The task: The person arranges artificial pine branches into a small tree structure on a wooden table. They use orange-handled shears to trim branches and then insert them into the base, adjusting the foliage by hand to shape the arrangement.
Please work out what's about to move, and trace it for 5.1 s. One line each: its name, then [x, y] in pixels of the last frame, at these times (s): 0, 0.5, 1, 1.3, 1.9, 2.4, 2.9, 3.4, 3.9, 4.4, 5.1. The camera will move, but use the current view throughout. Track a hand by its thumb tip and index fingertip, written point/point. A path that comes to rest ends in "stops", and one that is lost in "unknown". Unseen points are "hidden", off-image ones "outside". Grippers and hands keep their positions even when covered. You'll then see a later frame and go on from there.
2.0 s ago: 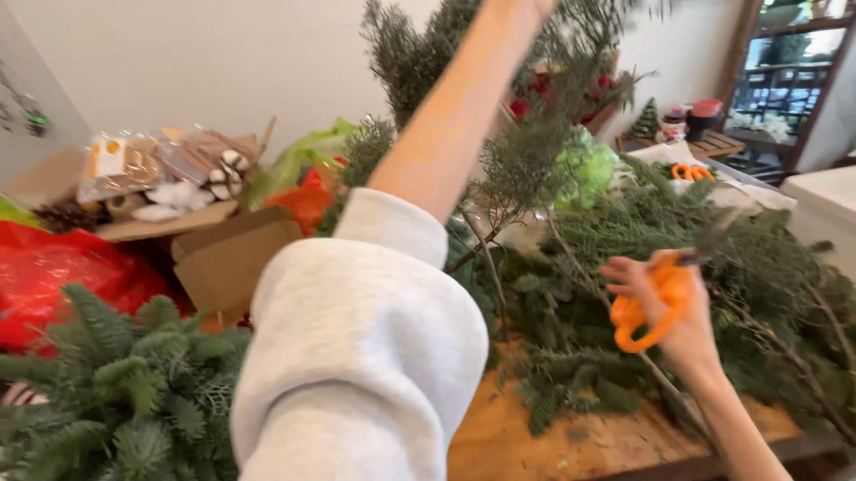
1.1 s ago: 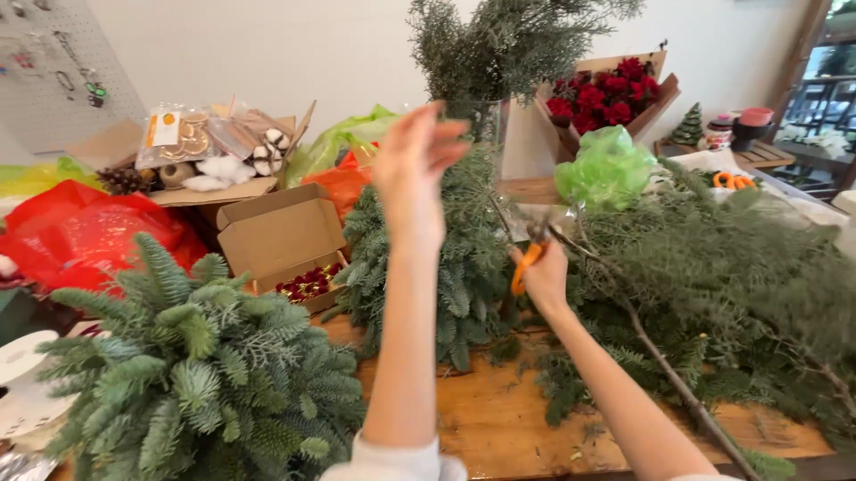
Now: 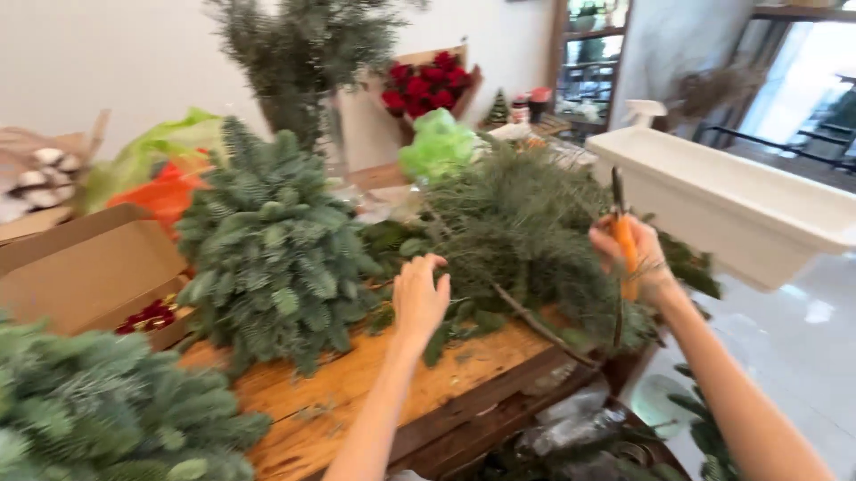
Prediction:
orange-handled shears: [623, 240] [664, 216] [677, 205] [638, 236] [571, 218] [496, 281] [503, 281] [483, 284] [472, 277] [399, 331] [407, 328]
long wispy cypress branch: [562, 220] [602, 167] [637, 124] [559, 205] [501, 229] [484, 213] stops
thin-stemmed cypress branch: hidden [469, 218] [487, 193] [440, 218] [432, 253] [432, 253] [432, 253] [432, 253] [432, 253] hidden hidden
small cypress sprig: hidden hidden hidden hidden hidden hidden hidden [422, 282] [391, 319] [359, 414] outside
left hand: [444, 277]/[445, 266] [470, 283]/[457, 265] [441, 220]/[433, 218] [400, 210]/[405, 209] [444, 235]/[448, 234] [435, 248]/[430, 238] [427, 271]/[421, 257] [422, 279]/[421, 270] [395, 287]/[389, 285] [329, 363]/[331, 365] [413, 476]/[411, 479]
right hand: [588, 234]/[597, 229] [639, 192]/[638, 209] [654, 183]/[661, 207] [614, 220]/[642, 233] [557, 216]/[571, 225] [469, 286]/[484, 301] [464, 278]/[491, 300] [444, 266]/[469, 299] [435, 287]/[458, 298] [357, 324]/[369, 324] [382, 440]/[371, 429]

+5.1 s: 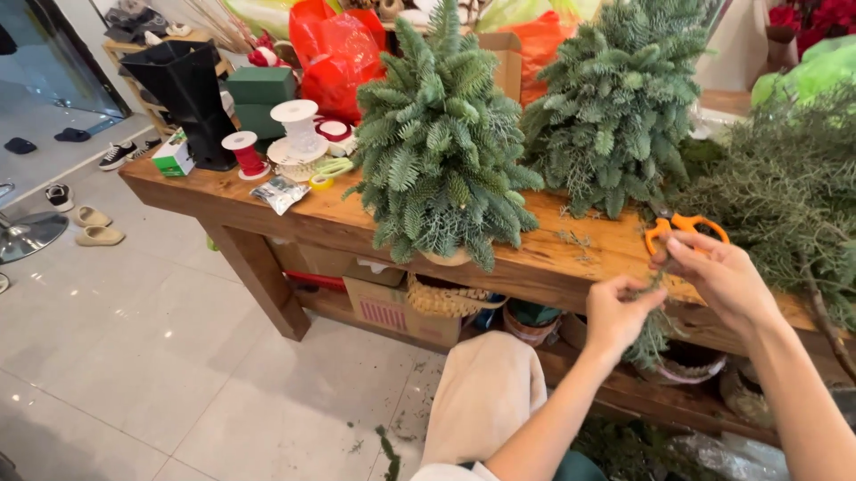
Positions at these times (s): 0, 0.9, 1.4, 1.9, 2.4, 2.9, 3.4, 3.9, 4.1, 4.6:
small cypress sprig: [647, 327] [615, 295] [653, 316] [632, 311] [545, 293] [434, 314] [359, 313] [376, 278] [392, 264] [382, 257]
left hand: [667, 292]/[661, 295] [540, 276]/[534, 273] [448, 254]/[455, 257] [489, 269]/[487, 269] [407, 245]/[421, 256] [449, 293]/[444, 282] [357, 269]/[370, 267] [385, 240]/[389, 238] [396, 226]/[399, 229] [405, 231]/[414, 229]
right hand: [669, 245]/[654, 240] [624, 235]/[610, 257] [651, 247]/[634, 256] [630, 257]/[612, 275] [539, 244]/[538, 238] [423, 280]/[428, 272] [400, 221]/[405, 227] [418, 182]/[405, 196] [423, 188]/[411, 195] [454, 189]/[426, 195]

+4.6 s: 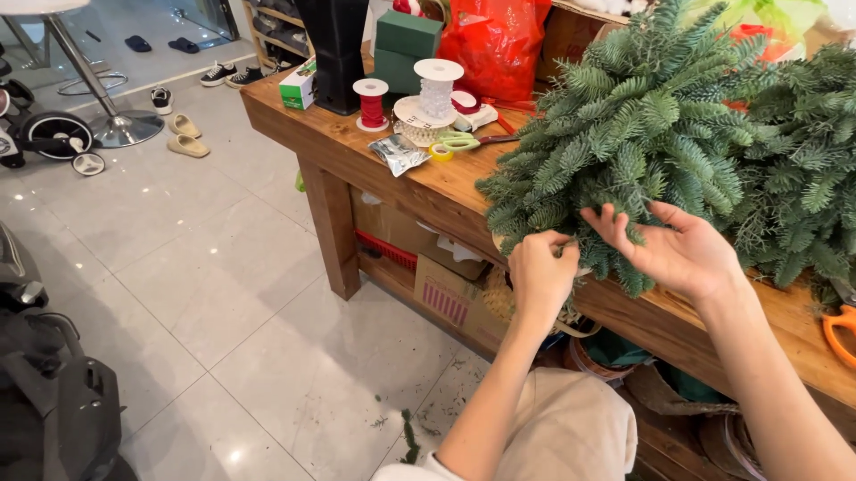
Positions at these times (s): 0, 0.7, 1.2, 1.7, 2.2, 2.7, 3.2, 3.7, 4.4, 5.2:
small cypress sprig: [519, 261] hidden hidden hidden hidden hidden [556, 250] [586, 233] [584, 248] hidden
left hand: [569, 243]/[576, 242] [552, 234]/[559, 239] [555, 230]/[558, 236] [567, 203]/[573, 205] [592, 206]/[591, 208] [592, 204]/[580, 195] [557, 198]/[560, 183] [570, 252]/[578, 254] [567, 223]/[570, 207] [585, 215]/[581, 193]
right hand: [646, 210]/[601, 207] [691, 185]/[630, 199] [678, 182]/[630, 189] [655, 198]/[603, 220] [687, 184]/[674, 197] [645, 257]/[614, 258] [599, 252]/[583, 253] [611, 255]/[594, 258] [631, 261]/[601, 256] [651, 317]/[613, 314]

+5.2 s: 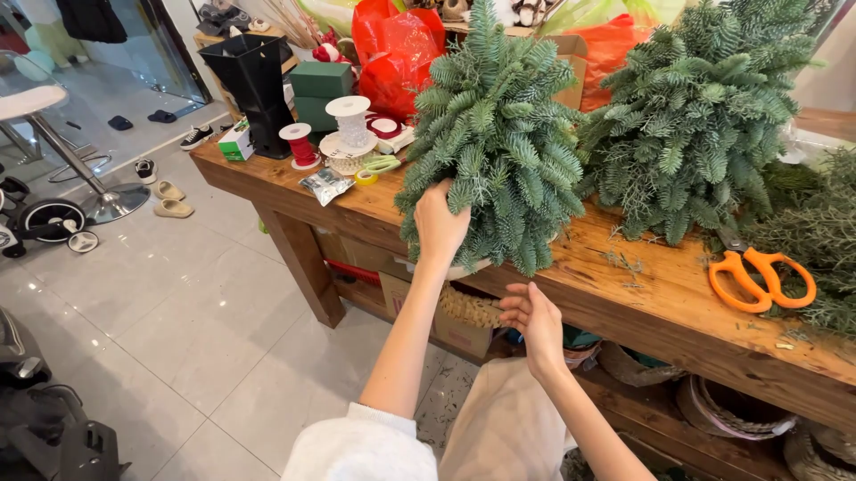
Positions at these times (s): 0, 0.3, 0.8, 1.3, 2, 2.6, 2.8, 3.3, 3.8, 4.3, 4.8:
left hand: [465, 206]/[459, 188] [446, 209]/[442, 185] [459, 210]/[450, 188] [473, 200]/[462, 199] [472, 198]/[463, 190] [453, 195]/[448, 196] [436, 203]/[433, 175] [410, 228]/[408, 229] [392, 220]/[388, 213] [436, 200]/[429, 178] [441, 271]/[424, 261]
right hand: [534, 285]/[507, 289] [554, 286]/[527, 289] [550, 275]/[521, 279] [593, 107]/[578, 121] [565, 84]/[572, 106] [557, 96]/[571, 96] [568, 104]/[558, 124] [429, 230]/[441, 224] [442, 230]/[446, 230] [540, 254]/[539, 250] [593, 192]/[589, 205]

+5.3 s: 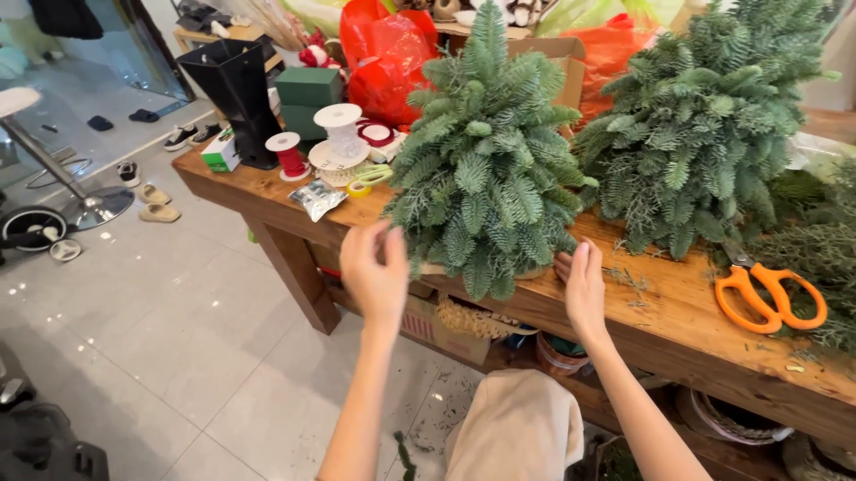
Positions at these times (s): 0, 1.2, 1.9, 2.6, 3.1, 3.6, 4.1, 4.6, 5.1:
orange-handled shears: [760, 289] [760, 289] [762, 285] outside outside outside outside outside outside
long wispy cypress branch: [819, 261] [819, 261] [819, 261] [819, 261] outside outside outside outside outside
left hand: [396, 228]/[392, 224] [493, 206]/[492, 195] [556, 255]/[575, 255] [659, 277]/[674, 279] [632, 279]/[644, 279] [663, 288]/[676, 291] [665, 290]/[678, 294] [729, 325]/[742, 322] [807, 322]/[792, 293]
right hand: [581, 242]/[578, 237] [579, 249]/[572, 242] [732, 290]/[735, 275] outside outside outside outside outside outside

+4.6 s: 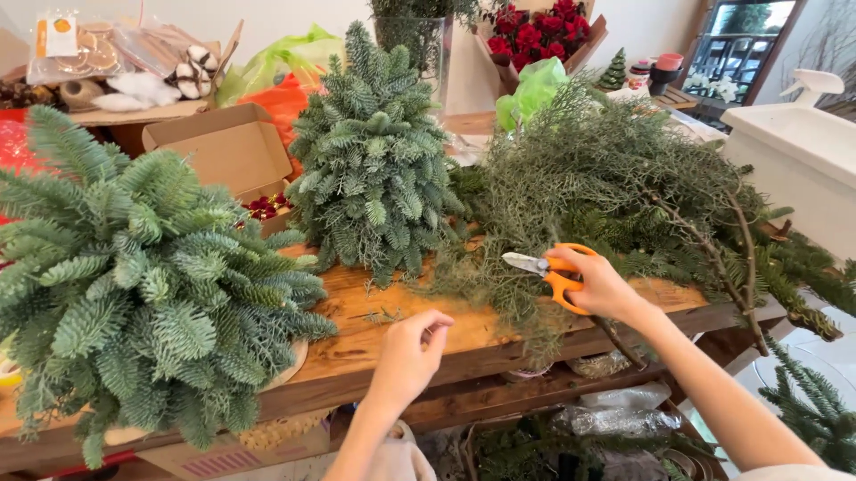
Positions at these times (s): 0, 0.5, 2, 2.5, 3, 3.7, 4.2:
orange-handled shears: [558, 273] [734, 127] [717, 206] [615, 282] [560, 252] [607, 250] [553, 383]
long wispy cypress branch: [535, 254] [655, 137] [649, 165] [651, 172] stops
thin-stemmed cypress branch: [509, 208] [509, 208] [476, 230] [496, 227] [505, 234] [490, 275] [490, 275]
small cypress sprig: hidden hidden hidden [540, 203] [585, 178] [519, 160] [466, 334]
left hand: [446, 332]/[455, 323] [501, 290]/[486, 271] [407, 310]/[399, 293] [509, 186]/[517, 159] [551, 178]/[539, 183] [550, 178]/[541, 183] [493, 355]/[483, 344]
right hand: [553, 285]/[543, 259] [723, 128]/[733, 110] [686, 207]/[706, 181] [586, 296]/[592, 268] [527, 256]/[545, 240] [574, 240]/[585, 236] [517, 350]/[542, 336]

